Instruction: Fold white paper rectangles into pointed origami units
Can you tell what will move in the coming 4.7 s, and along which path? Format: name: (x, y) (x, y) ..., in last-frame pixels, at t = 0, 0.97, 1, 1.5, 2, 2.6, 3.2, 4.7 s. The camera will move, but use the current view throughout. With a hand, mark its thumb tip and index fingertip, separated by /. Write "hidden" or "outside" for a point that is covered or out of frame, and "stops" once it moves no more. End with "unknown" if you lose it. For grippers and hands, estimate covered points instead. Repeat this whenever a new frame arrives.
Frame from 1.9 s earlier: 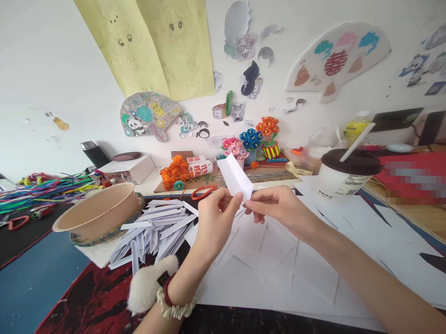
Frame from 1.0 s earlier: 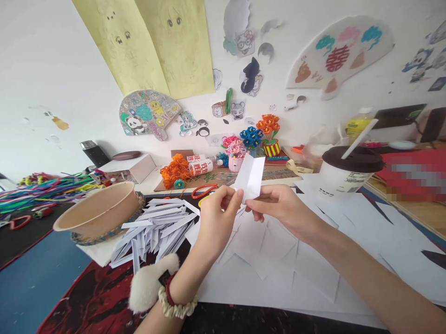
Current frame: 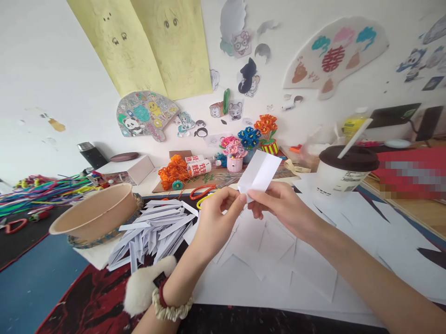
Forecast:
small folded white paper: (259, 173) (255, 173) (255, 173) (255, 175) (249, 174) (254, 170) (254, 171) (242, 184)
left hand: (245, 196)/(242, 208) (245, 195)/(242, 210) (244, 194)/(242, 210) (249, 198)/(238, 210) (240, 192)/(241, 210) (253, 197)/(250, 211) (253, 199)/(251, 210) (236, 189)/(235, 198)
right hand: (248, 191)/(244, 199) (247, 197)/(245, 200) (247, 198)/(245, 201) (248, 197)/(247, 204) (249, 197)/(249, 204) (251, 192)/(256, 203) (252, 192)/(257, 203) (241, 216)/(247, 220)

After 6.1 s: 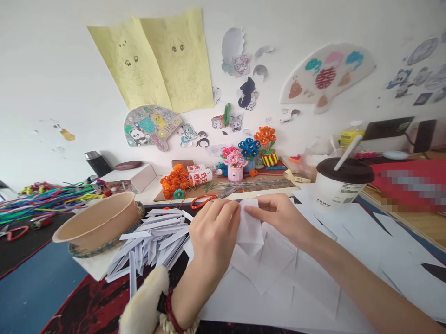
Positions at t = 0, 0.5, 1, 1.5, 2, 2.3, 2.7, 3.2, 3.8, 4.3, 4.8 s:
small folded white paper: (249, 225) (252, 222) (252, 221) (257, 221) (255, 219) (257, 219) (259, 216) (256, 215) (257, 217) (260, 217) (261, 218)
left hand: (236, 208)/(238, 209) (241, 211)/(250, 203) (241, 200)/(238, 205) (248, 207)/(244, 212) (246, 207)/(240, 210) (249, 209)/(241, 212) (250, 208)/(243, 213) (247, 207)/(241, 210) (248, 211)/(241, 213) (248, 209)/(243, 214) (248, 211)/(239, 218)
right hand: (245, 207)/(261, 221) (247, 201)/(260, 217) (246, 205)/(268, 219) (248, 202)/(260, 220) (244, 213)/(238, 212) (245, 213)/(243, 216) (246, 211)/(246, 218) (246, 215)/(250, 222) (247, 214)/(250, 223) (248, 215)/(251, 222) (248, 217)/(252, 225)

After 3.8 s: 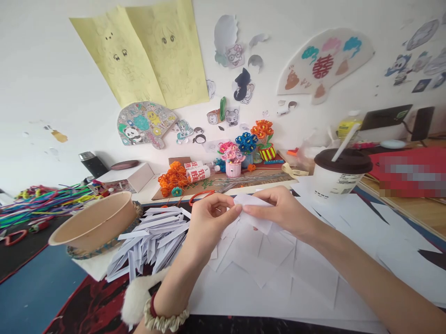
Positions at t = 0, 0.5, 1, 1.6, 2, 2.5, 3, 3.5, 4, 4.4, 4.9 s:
small folded white paper: (254, 212) (257, 212) (258, 212) (259, 212) (257, 211) (257, 209) (255, 208) (255, 215) (233, 178) (252, 182) (252, 187)
left hand: (245, 206)/(238, 209) (245, 204)/(240, 209) (245, 206)/(236, 214) (241, 202)/(238, 209) (235, 196)/(238, 208) (242, 202)/(237, 219) (242, 204)/(234, 221) (238, 201)/(235, 212) (225, 191)/(220, 195) (243, 206)/(239, 202) (240, 214)/(252, 211)
right hand: (243, 210)/(247, 218) (245, 210)/(248, 217) (245, 213)/(250, 221) (244, 210)/(250, 219) (245, 209)/(253, 220) (245, 206)/(253, 215) (244, 203)/(249, 213) (241, 211)/(253, 220) (244, 191)/(250, 179) (246, 195)/(249, 212) (252, 202)/(258, 216)

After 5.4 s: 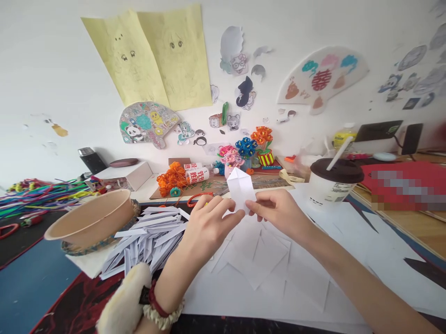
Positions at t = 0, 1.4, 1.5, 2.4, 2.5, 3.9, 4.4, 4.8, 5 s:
small folded white paper: (241, 190) (242, 191) (242, 191) (241, 191) (242, 191) (249, 190) (250, 189) (252, 186) (253, 185)
left hand: (232, 211)/(243, 214) (247, 211)/(237, 216) (244, 207)/(240, 215) (243, 208)/(236, 218) (243, 208)/(234, 219) (239, 203)/(241, 220) (246, 208)/(241, 224) (251, 210)/(248, 224) (251, 209)/(248, 221)
right hand: (245, 204)/(252, 217) (243, 212)/(242, 219) (243, 212)/(243, 219) (242, 211)/(245, 221) (242, 210)/(244, 220) (247, 206)/(252, 215) (248, 204)/(249, 211) (250, 202)/(255, 211) (250, 200)/(255, 209)

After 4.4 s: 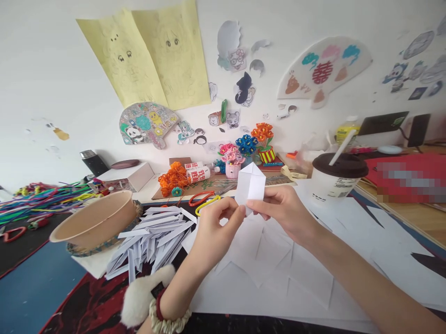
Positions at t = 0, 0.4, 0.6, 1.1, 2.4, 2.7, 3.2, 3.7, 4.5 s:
small folded white paper: (251, 186) (253, 184) (253, 183) (253, 184) (243, 193) (243, 196) (239, 199) (242, 206) (256, 238)
left hand: (247, 207)/(242, 222) (252, 209)/(249, 222) (252, 208)/(249, 220) (249, 208)/(244, 218) (232, 203)/(231, 211) (230, 201)/(230, 205) (225, 199)/(227, 195) (230, 204)/(228, 211) (242, 233)/(242, 238)
right hand: (249, 202)/(250, 210) (250, 200)/(256, 209) (251, 199)/(256, 207) (248, 197)/(253, 207) (252, 198)/(252, 193) (253, 189)/(254, 191) (254, 194)/(249, 192) (249, 204)/(254, 210) (266, 229)/(263, 231)

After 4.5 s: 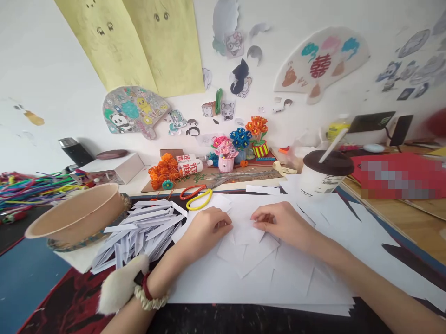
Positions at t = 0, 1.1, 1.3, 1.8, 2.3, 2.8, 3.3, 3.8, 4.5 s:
left hand: (232, 227)/(232, 231) (232, 226)/(240, 228) (233, 226)/(241, 228) (235, 231)/(239, 233) (240, 234)/(243, 234) (238, 235)/(238, 237) (240, 236)/(240, 236) (239, 237)/(237, 239) (236, 238)/(241, 234)
right hand: (255, 223)/(252, 225) (262, 220)/(258, 234) (265, 222)/(249, 230) (266, 221)/(254, 234) (259, 225)/(257, 237) (257, 226)/(259, 240) (256, 227)/(259, 240) (256, 226)/(260, 242) (273, 220)/(253, 228)

